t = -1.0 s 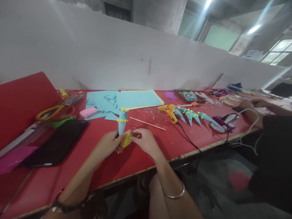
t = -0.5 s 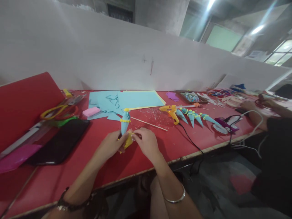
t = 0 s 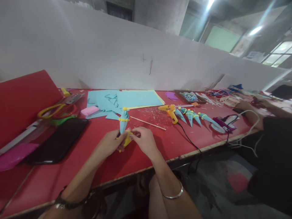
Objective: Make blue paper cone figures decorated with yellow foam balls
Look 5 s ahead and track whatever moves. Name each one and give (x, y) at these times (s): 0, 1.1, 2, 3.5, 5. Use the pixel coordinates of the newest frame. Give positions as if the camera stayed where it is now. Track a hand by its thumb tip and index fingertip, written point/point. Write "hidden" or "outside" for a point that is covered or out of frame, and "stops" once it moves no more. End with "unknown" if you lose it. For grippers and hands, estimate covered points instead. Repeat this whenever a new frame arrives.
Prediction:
left hand: (129, 132)/(123, 141) (130, 134)/(125, 142) (131, 133)/(125, 142) (131, 132)/(125, 142) (134, 132)/(132, 142)
right hand: (130, 135)/(130, 134) (134, 129)/(130, 132) (135, 132)/(131, 132) (139, 124)/(136, 126) (140, 124)/(137, 121)

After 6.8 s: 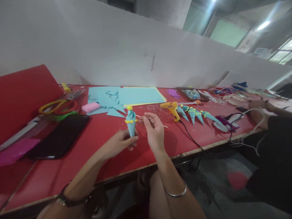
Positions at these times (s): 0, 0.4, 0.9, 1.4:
right hand: (146, 118)/(145, 115) (140, 121)/(138, 121) (136, 122)/(133, 121) (137, 122)/(136, 119)

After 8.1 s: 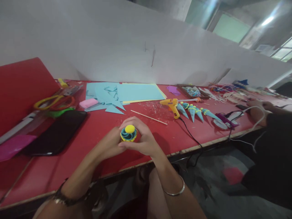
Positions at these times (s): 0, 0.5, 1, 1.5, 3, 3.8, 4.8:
blue paper cone figure with yellow balls: (129, 134) (127, 135) (129, 134) (128, 137) (123, 130) (123, 132) (129, 125)
right hand: (117, 147)/(121, 131) (116, 150)/(120, 133) (116, 148)/(120, 128) (114, 153)/(119, 134) (131, 136)/(123, 125) (118, 139)/(118, 119) (118, 138)/(123, 123)

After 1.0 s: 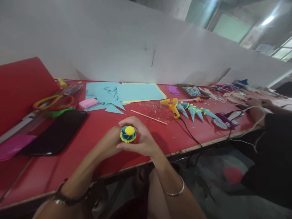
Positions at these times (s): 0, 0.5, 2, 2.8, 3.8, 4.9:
blue paper cone figure with yellow balls: (129, 134) (128, 136) (123, 130) (123, 131) (129, 125) (136, 113)
right hand: (116, 148)/(120, 128) (114, 153)/(119, 134) (131, 136)/(123, 125) (118, 139)/(118, 119) (118, 138)/(123, 123) (132, 120)/(128, 118)

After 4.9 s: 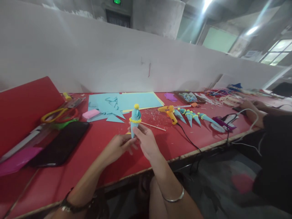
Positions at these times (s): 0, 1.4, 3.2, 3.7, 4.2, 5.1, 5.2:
blue paper cone figure with yellow balls: (136, 121) (213, 119) hidden (190, 112) hidden hidden hidden
left hand: (136, 140)/(137, 146) (132, 142)/(128, 149) (132, 143)/(128, 149) (132, 144)/(129, 149) (132, 142)/(131, 145) (132, 141)/(129, 133) (132, 142)/(130, 134)
right hand: (132, 128)/(128, 126) (203, 127)/(201, 127) unknown

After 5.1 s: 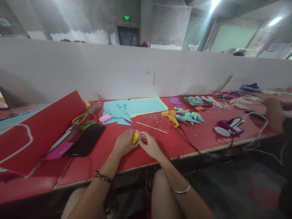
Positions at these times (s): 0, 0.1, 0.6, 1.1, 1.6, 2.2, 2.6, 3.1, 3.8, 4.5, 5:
small bag of yellow foam balls: (136, 137) (136, 138) (136, 137) (137, 138) (135, 136) (135, 135) (126, 134) (113, 135) hidden hidden (112, 136)
yellow hot glue gun: (171, 116) (171, 116) (171, 116) (171, 116) (171, 116) (171, 116) (173, 117) (176, 120) stops
left hand: (138, 141)/(136, 134) (138, 141)/(136, 135) (138, 139)/(137, 131) (138, 139)/(139, 134) (136, 137)/(135, 130) (136, 137)/(135, 130) (127, 135)/(125, 129) (117, 130)/(115, 121) (136, 113)/(136, 109) (135, 112)/(135, 110) (132, 100)/(133, 102)
right hand: (140, 142)/(138, 135) (140, 140)/(139, 136) (141, 140)/(138, 138) (139, 143)/(135, 142) (150, 137)/(147, 137) (173, 124)/(176, 119) (177, 125)/(176, 122) (180, 130)/(181, 125) stops

